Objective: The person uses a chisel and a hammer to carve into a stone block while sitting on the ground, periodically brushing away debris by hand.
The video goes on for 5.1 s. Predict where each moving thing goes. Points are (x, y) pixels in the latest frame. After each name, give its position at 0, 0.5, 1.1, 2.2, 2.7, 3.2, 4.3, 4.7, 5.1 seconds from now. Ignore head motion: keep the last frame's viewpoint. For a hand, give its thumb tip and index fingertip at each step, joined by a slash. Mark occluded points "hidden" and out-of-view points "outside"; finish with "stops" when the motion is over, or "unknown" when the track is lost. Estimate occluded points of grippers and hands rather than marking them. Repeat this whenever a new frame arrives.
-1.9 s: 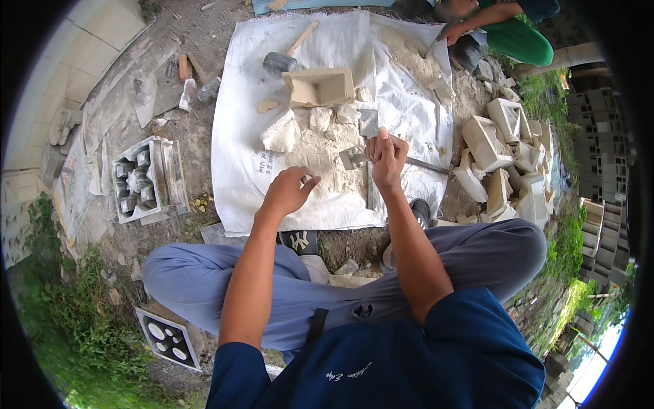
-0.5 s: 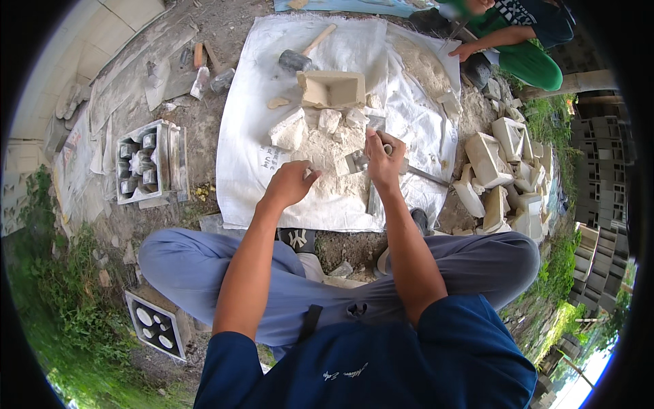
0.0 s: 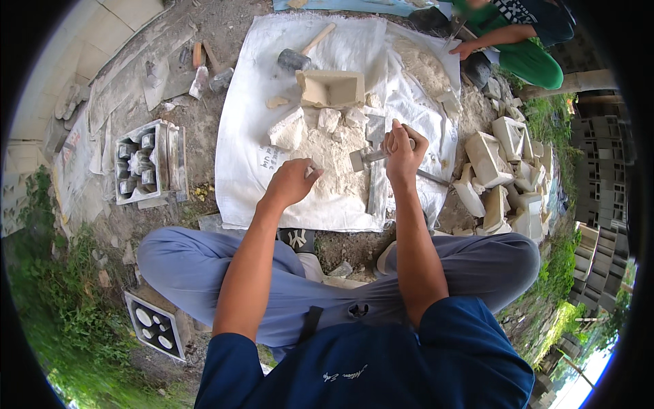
metal tamper with round pipe handle: (375, 156) (376, 156) (373, 159) (369, 174) (359, 164) (359, 165) (338, 167) (351, 155) (354, 159)
right hand: (395, 122)/(393, 147) (403, 120)/(398, 151) (391, 131)/(392, 155) (364, 187)/(360, 205) (360, 178)/(358, 194) (364, 178)/(365, 195) (342, 181)/(345, 195) (359, 166)/(359, 185) (357, 169)/(361, 188)

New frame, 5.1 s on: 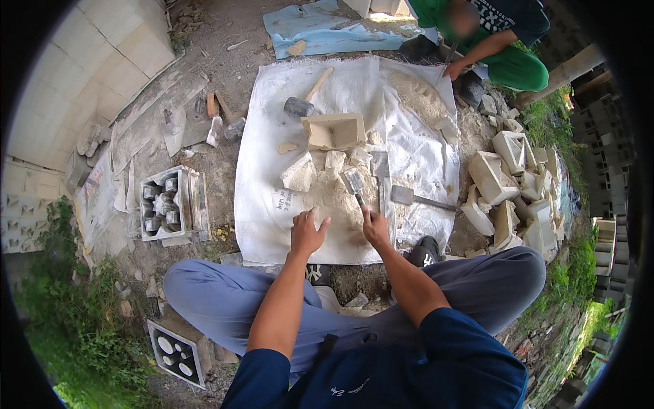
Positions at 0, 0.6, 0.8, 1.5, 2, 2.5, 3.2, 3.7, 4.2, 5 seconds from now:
metal tamper with round pipe handle: (358, 195) (351, 197) (353, 195) (358, 197) (356, 194) (355, 198) (343, 185) (343, 184) (345, 187) (352, 190)
left hand: (328, 220)/(316, 207) (325, 220)/(313, 208) (329, 219)/(317, 207) (326, 218)/(314, 208) (326, 218)/(314, 208) (321, 222)/(309, 211) (328, 241)/(304, 216) unknown
right hand: (361, 205)/(367, 222) (358, 207)/(363, 223) (361, 206)/(369, 223) (363, 207)/(366, 226) (360, 203)/(369, 223) (354, 214)/(366, 214) (345, 192)/(345, 170) (341, 192)/(333, 171) (338, 192)/(336, 170) (348, 192)/(349, 171)

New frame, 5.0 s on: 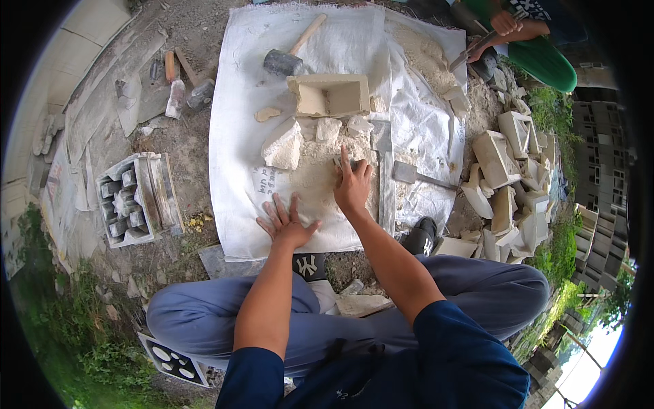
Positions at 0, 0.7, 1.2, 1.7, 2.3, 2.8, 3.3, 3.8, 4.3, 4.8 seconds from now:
metal tamper with round pipe handle: (347, 167) (355, 173) (349, 182) (348, 179) (343, 180) (348, 178) (342, 185) (334, 186) (335, 178) (338, 182)
right hand: (341, 169)/(345, 145) (352, 173)/(373, 158) (342, 201)/(348, 224) (356, 195)/(357, 220) (352, 195)/(356, 221) (354, 196)/(355, 220) (347, 200)/(349, 223) (342, 197)/(349, 221) (343, 192)/(352, 217) (349, 196)/(357, 221)

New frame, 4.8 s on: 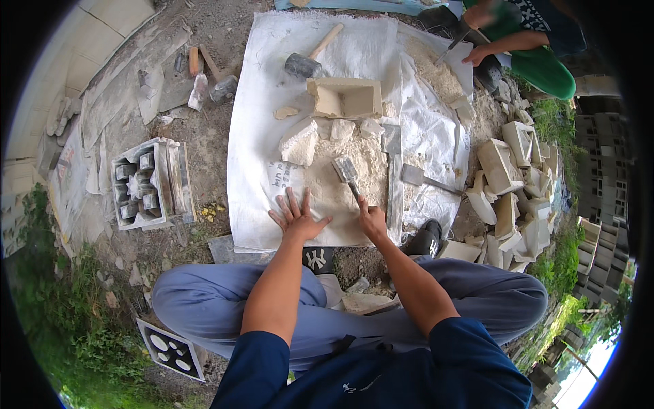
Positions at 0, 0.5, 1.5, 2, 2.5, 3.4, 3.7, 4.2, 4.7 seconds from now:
metal tamper with round pipe handle: (352, 183) (354, 180) (384, 184) (397, 178) (380, 183) (360, 184) (350, 191) (344, 189) (334, 190)
metal tamper with flat square head: (394, 170) (394, 170) (394, 170) (394, 170) (394, 170) (398, 164) (402, 181) (372, 192) (380, 192)
left hand: (332, 219)/(304, 187) (331, 220)/(304, 188) (326, 216)/(304, 188) (372, 178)/(371, 161) (390, 188)/(387, 176) (370, 184)/(364, 185) (360, 185)/(354, 187) (349, 182)/(345, 187) (328, 163)/(330, 185)
right hand: (361, 196)/(368, 222) (363, 195)/(367, 221) (404, 196)/(403, 190) (425, 156)/(410, 167) (413, 169)/(401, 168) (399, 194)/(402, 199) (401, 214)/(406, 217) (382, 226)/(386, 228) (387, 222)/(388, 228)

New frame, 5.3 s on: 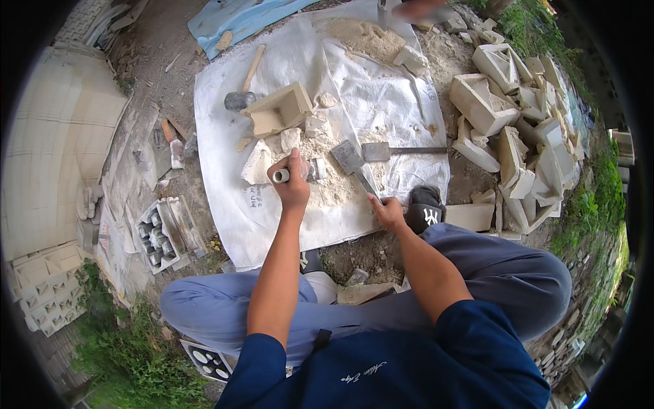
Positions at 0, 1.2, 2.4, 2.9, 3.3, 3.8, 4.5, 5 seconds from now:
metal tamper with round pipe handle: (298, 173) (316, 161) (317, 192) (325, 196) (321, 192) (309, 179) (296, 171) (291, 179)
left hand: (293, 150)/(298, 175) (309, 138)/(313, 160) (308, 175)/(315, 193) (320, 178)/(324, 195) (315, 176)/(321, 192) (297, 156)/(306, 175) (281, 153)/(290, 170) (279, 165)/(289, 183)
right hand: (369, 195)/(378, 213) (361, 199)/(370, 222) (362, 197)/(369, 220) (362, 196)/(370, 219) (362, 195)/(370, 219) (363, 197)/(371, 220) (348, 180)/(362, 189) (343, 170)/(351, 194)

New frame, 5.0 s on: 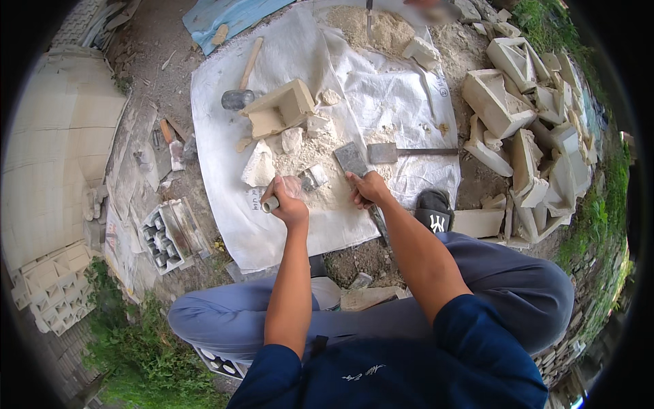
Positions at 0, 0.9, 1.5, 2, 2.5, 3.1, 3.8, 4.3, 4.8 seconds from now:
metal tamper with round pipe handle: (293, 189) (304, 201) (315, 193) (305, 186) (296, 168) (290, 157) (288, 158) (297, 156) (305, 162)
left hand: (280, 174)/(291, 193) (295, 187)/(302, 204) (306, 176)/(311, 195) (292, 172)/(304, 186) (286, 145)/(293, 163) (278, 136)/(288, 153) (269, 137)/(280, 153) (285, 138)/(292, 154) (297, 143)/(303, 163)
right hand: (349, 173)/(357, 198) (345, 200)/(348, 170) (344, 205)/(349, 168) unknown

